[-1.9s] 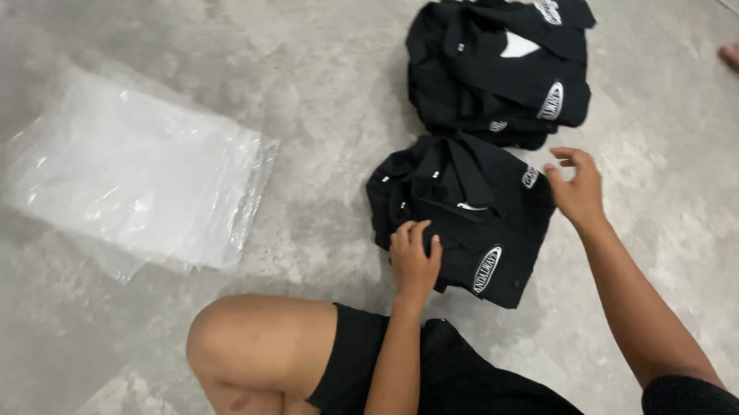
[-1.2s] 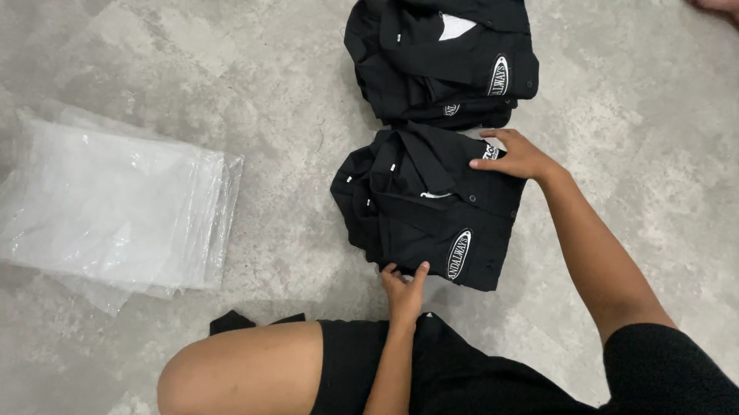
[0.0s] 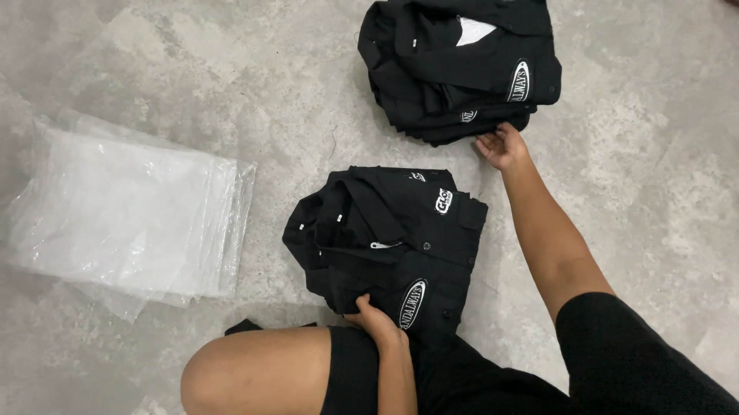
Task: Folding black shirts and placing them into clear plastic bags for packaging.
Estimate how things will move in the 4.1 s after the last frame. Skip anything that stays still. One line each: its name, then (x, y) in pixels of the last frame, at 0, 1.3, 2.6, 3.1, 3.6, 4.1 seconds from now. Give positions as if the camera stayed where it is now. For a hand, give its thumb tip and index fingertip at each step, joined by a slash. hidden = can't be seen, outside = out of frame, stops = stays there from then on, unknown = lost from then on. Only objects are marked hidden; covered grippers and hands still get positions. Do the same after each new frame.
folded black collared shirt: (404, 254) (403, 254) (415, 278) (427, 288) (416, 333) outside
stack of folded black shirts: (460, 67) (447, 100) stops
left hand: (368, 296)/(347, 294) (375, 303)/(350, 297) (380, 314)/(395, 298) (389, 334)/(386, 317) (373, 386)/(362, 352) outside
right hand: (498, 123)/(492, 125) (498, 184)/(486, 187) (461, 271)/(450, 256) (473, 223)/(469, 214) (457, 275)/(442, 267) outside

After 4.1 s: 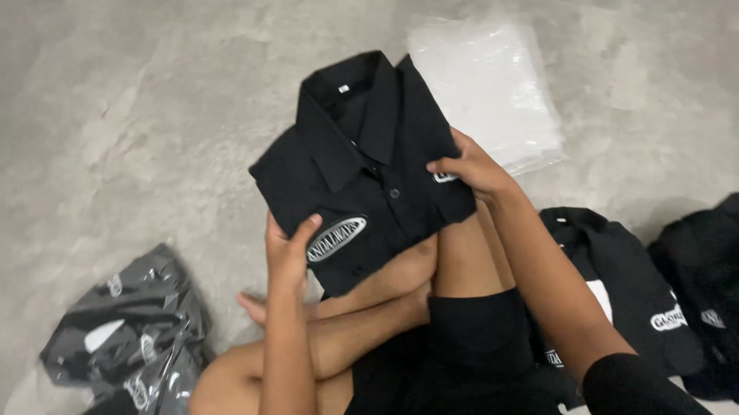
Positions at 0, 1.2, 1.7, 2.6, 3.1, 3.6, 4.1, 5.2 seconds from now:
folded black collared shirt: (364, 173) (304, 201) (304, 197) (304, 197) (304, 197) (304, 197) (304, 197) (314, 185)
clear plastic bag: (485, 95) (485, 95) (485, 95) (485, 82) (486, 44) (375, 42) (286, 159) (207, 223)
left hand: (321, 215)/(292, 191) (266, 241)/(264, 245) (322, 186)/(315, 176) (451, 111)/(441, 106) (423, 73)/(427, 67) (319, 65)/(313, 58) (193, 237)/(174, 244) (257, 242)/(236, 228)
right hand: (423, 171)/(421, 136) (350, 204)/(371, 195) (351, 159)/(351, 150) (415, 96)/(411, 93) (465, 101)/(465, 103) (413, 108)/(427, 127) (347, 160)/(347, 160) (307, 209)/(309, 182)

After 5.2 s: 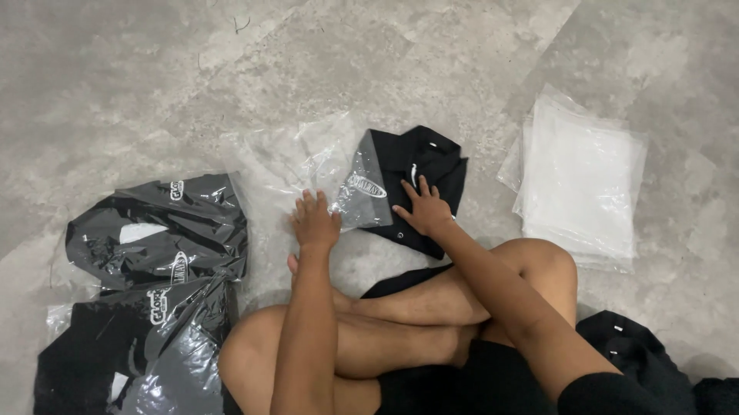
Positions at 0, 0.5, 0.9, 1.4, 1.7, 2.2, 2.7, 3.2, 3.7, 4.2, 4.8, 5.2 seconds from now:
folded black collared shirt: (406, 188) (425, 195) (436, 202) (436, 203) (437, 205) (428, 205) (442, 202) (428, 210) (449, 195) (447, 196) (439, 209) (438, 202)
clear plastic bag: (306, 175) (300, 160) (294, 161) (302, 160) (306, 175) (307, 173) (307, 173) (307, 173) (341, 175) (339, 169) (357, 155) (382, 165)
left hand: (336, 215)/(320, 192) (368, 216)/(349, 203) (358, 222)/(339, 209) (335, 198)/(339, 204) (364, 240)/(350, 227) (397, 235)/(380, 240) (404, 222)/(388, 220) (394, 215)/(385, 222) (395, 229)/(388, 207) (370, 227)/(368, 228) (387, 204)/(389, 202) (412, 214)/(416, 210)
right hand: (395, 207)/(405, 182) (413, 223)/(416, 193) (418, 222)/(426, 198) (421, 214)/(429, 198) (420, 189)/(424, 171) (404, 172)/(404, 145) (440, 174)/(440, 158) (413, 236)/(423, 203) (439, 204)/(448, 177) (440, 208)/(446, 181) (426, 227)/(418, 194) (432, 218)/(427, 181)

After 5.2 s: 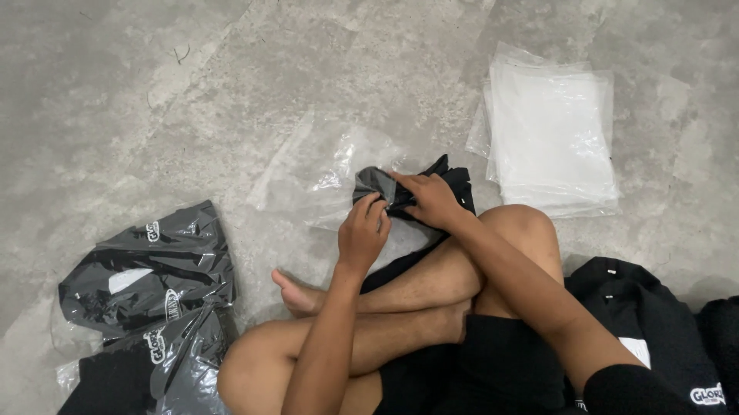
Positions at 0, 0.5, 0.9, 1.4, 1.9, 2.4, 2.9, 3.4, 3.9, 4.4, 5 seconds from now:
folded black collared shirt: (410, 190) (404, 187) (389, 180) (382, 191) (363, 195) (359, 204) (364, 196) (363, 186) (362, 186) (369, 177) (323, 200)
clear plastic bag: (329, 173) (340, 160) (342, 153) (345, 177) (348, 154) (348, 164) (354, 159) (352, 149) (352, 150) (362, 141) (328, 179)
left hand: (381, 210)/(383, 205) (401, 216)/(405, 214) (410, 221)/(404, 212) (360, 230)/(354, 249) (311, 209)/(306, 215) (311, 212)/(311, 222) (325, 206)/(324, 219) (330, 196)/(320, 205) (330, 203)/(335, 212) (342, 205)/(331, 213) (375, 199)/(374, 188)
right hand: (406, 207)/(393, 173) (395, 195)/(387, 170) (383, 206)/(392, 150) (414, 210)/(430, 185) (415, 170)/(417, 158) (406, 193)/(408, 186) (403, 180)/(412, 180) (399, 170)/(396, 179) (373, 202)/(383, 198) (379, 192)/(390, 183) (355, 229)/(357, 230)

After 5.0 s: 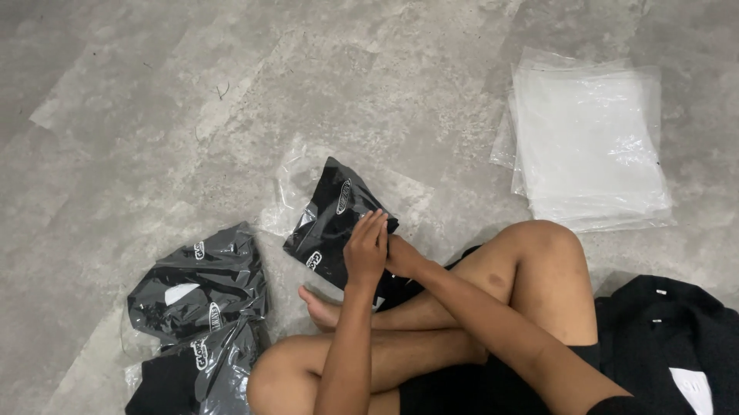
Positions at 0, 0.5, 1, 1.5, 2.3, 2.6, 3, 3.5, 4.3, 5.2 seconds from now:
folded black collared shirt: (341, 221) (380, 201) (386, 195) (390, 191) (385, 197) (386, 195) (396, 188) (395, 187) (381, 191) (385, 188)
clear plastic bag: (335, 207) (372, 185) (382, 180) (389, 180) (385, 194) (386, 193) (397, 190) (399, 190) (382, 193) (386, 189)
left hand: (388, 221)/(387, 210) (338, 217)/(319, 218) (353, 219)/(355, 219) (373, 223)/(340, 214) (376, 221)/(357, 208) (351, 222)/(351, 224) (364, 213)/(375, 216) (374, 217)/(369, 224) (434, 248)/(419, 211) (361, 222)/(355, 231)
right hand: (374, 247)/(376, 248) (393, 209)/(404, 200) (395, 212)/(397, 213) (391, 198)/(410, 200) (398, 201)/(405, 195) (398, 207)/(394, 211) (410, 199)/(402, 203) (405, 200)/(406, 197) (395, 196)/(408, 203) (435, 220)/(430, 222)

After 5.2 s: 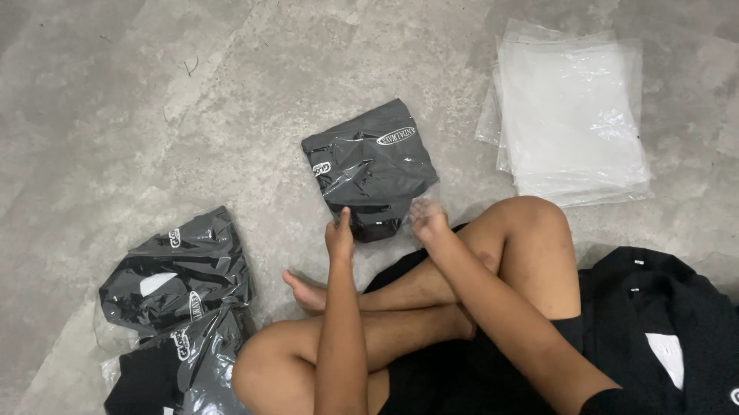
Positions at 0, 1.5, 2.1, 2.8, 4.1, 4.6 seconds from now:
folded black collared shirt: (369, 169) (475, 107) (366, 198) (351, 168) (357, 163) (358, 162)
clear plastic bag: (371, 171) (475, 107) (367, 200) (351, 171) (357, 168) (358, 167)
left hand: (346, 206)/(340, 215) (350, 207)/(340, 211) (306, 221)/(310, 221) (354, 227)/(316, 203) (389, 233)/(391, 224) (391, 229)/(390, 227)
right hand: (421, 202)/(416, 203) (445, 145)/(455, 130) (378, 207)/(378, 180) (399, 197)/(392, 181) (401, 226)/(404, 224) (402, 221)/(405, 220)

